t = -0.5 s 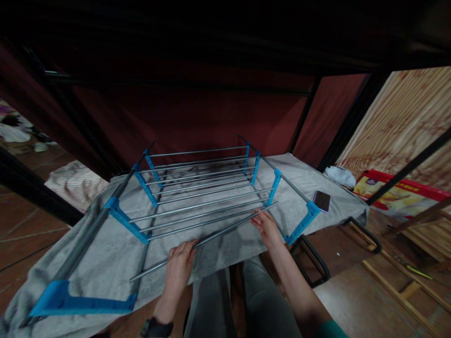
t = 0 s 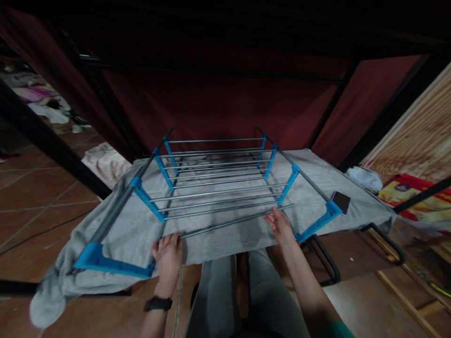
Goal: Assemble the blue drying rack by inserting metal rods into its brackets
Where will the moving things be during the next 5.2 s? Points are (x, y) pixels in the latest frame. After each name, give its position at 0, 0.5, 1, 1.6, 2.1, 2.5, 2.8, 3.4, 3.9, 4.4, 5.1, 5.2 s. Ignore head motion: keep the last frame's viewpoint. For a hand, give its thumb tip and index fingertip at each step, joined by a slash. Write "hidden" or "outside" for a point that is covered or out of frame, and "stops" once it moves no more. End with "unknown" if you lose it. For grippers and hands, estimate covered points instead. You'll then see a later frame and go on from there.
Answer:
silver metal rod: (231, 223) (229, 227) (226, 231) (225, 230) (232, 227) (232, 225) (231, 227) (232, 227) (230, 228) (228, 229) (224, 232) (223, 233)
left hand: (179, 241)/(182, 236) (173, 239)/(164, 236) (169, 240)/(164, 241) (166, 241)/(165, 243) (166, 242)/(165, 241) (166, 240)/(164, 241) (169, 239)/(168, 239) (172, 239)/(171, 238) (172, 242)/(171, 241) stops
right hand: (272, 208)/(275, 212) (272, 217)/(272, 217) (273, 222)/(271, 221) (271, 221)/(272, 221) (270, 218)/(272, 219) (274, 216)/(274, 217) (274, 215)/(276, 218) (273, 215)/(276, 221) (273, 218)/(275, 220) (273, 218)/(276, 221) (274, 221)/(276, 222) (274, 222)/(276, 223)

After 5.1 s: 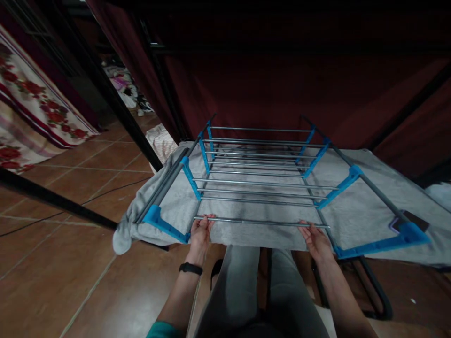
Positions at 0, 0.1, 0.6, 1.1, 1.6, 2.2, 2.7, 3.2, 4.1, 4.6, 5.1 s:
silver metal rod: (254, 222) (252, 222) (252, 222) (258, 221) (266, 205) (275, 195) (275, 192) (266, 188) (257, 170) stops
left hand: (207, 216)/(205, 217) (207, 216)/(205, 218) (206, 216)/(204, 218) (206, 219)/(206, 217) (205, 215)/(205, 213) (208, 213)/(208, 210) (207, 207)/(208, 206) (203, 197)/(200, 199) (199, 162)/(196, 163) (201, 163)/(199, 165) (201, 165)/(200, 166)
right hand: (309, 225)/(311, 226) (309, 225)/(312, 227) (310, 224)/(312, 227) (308, 221)/(311, 226) (325, 194)/(326, 202) (328, 178)/(330, 186) (330, 175)/(333, 182) (331, 175)/(333, 180) stops

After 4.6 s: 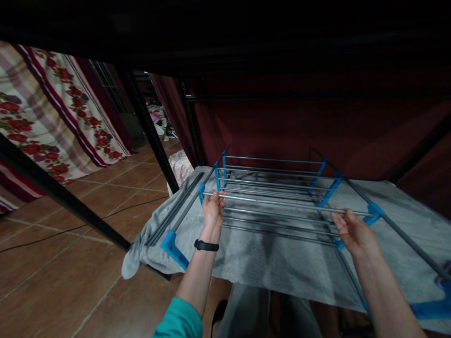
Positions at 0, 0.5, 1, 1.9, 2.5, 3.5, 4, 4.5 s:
silver metal rod: (269, 202) (270, 201) (271, 202) (276, 201) stops
left hand: (217, 191)/(215, 192) (217, 193)/(216, 193) (216, 193)/(215, 193) (217, 193)/(216, 193) (221, 199)/(221, 199) (259, 202)/(261, 198) stops
right hand: (345, 210)/(348, 215) (345, 211)/(348, 215) (344, 210)/(347, 212) (348, 207)/(350, 209) (350, 207)/(352, 209) (372, 222)/(379, 219) (356, 213)/(369, 210) unknown

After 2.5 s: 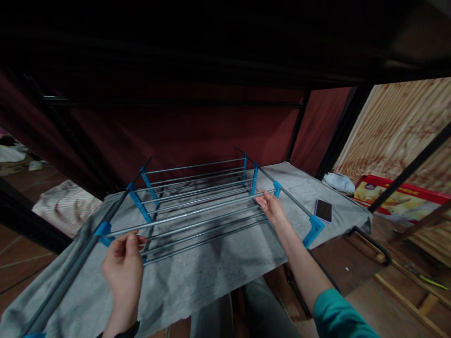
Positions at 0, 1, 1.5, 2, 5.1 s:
left hand: (137, 236)/(138, 234) (191, 218)/(193, 212) (190, 218)/(192, 211) (189, 218)/(190, 211) (103, 240)/(98, 237)
right hand: (263, 192)/(265, 193) (277, 197)/(280, 194) (268, 194)/(275, 189) unknown

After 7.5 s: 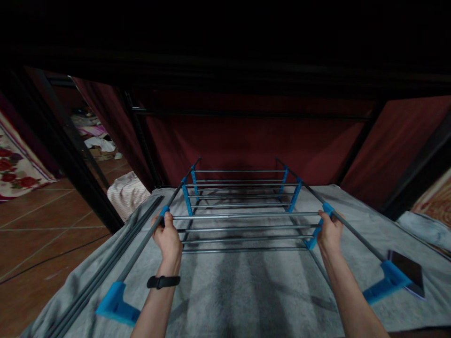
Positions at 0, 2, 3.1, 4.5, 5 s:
silver metal rod: hidden hidden (126, 248) outside (255, 316)
left hand: (168, 214)/(167, 215) (190, 294)/(186, 271) outside/(94, 317) unknown

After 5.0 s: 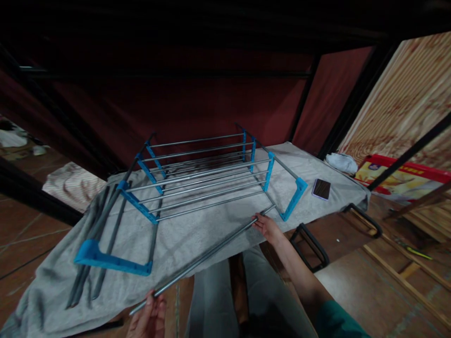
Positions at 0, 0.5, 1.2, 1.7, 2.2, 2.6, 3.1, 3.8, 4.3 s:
silver metal rod: (224, 241) (223, 233) (218, 228) (214, 231) (211, 226) (205, 221) (188, 221) (163, 214) (145, 199)
right hand: (258, 216)/(257, 216) (260, 216)/(261, 215) (258, 217)/(258, 216) (262, 220)/(263, 217) (262, 220)/(267, 218) (262, 220)/(273, 217) (254, 224)/(258, 220) (239, 232)/(240, 230) (226, 240)/(228, 237)

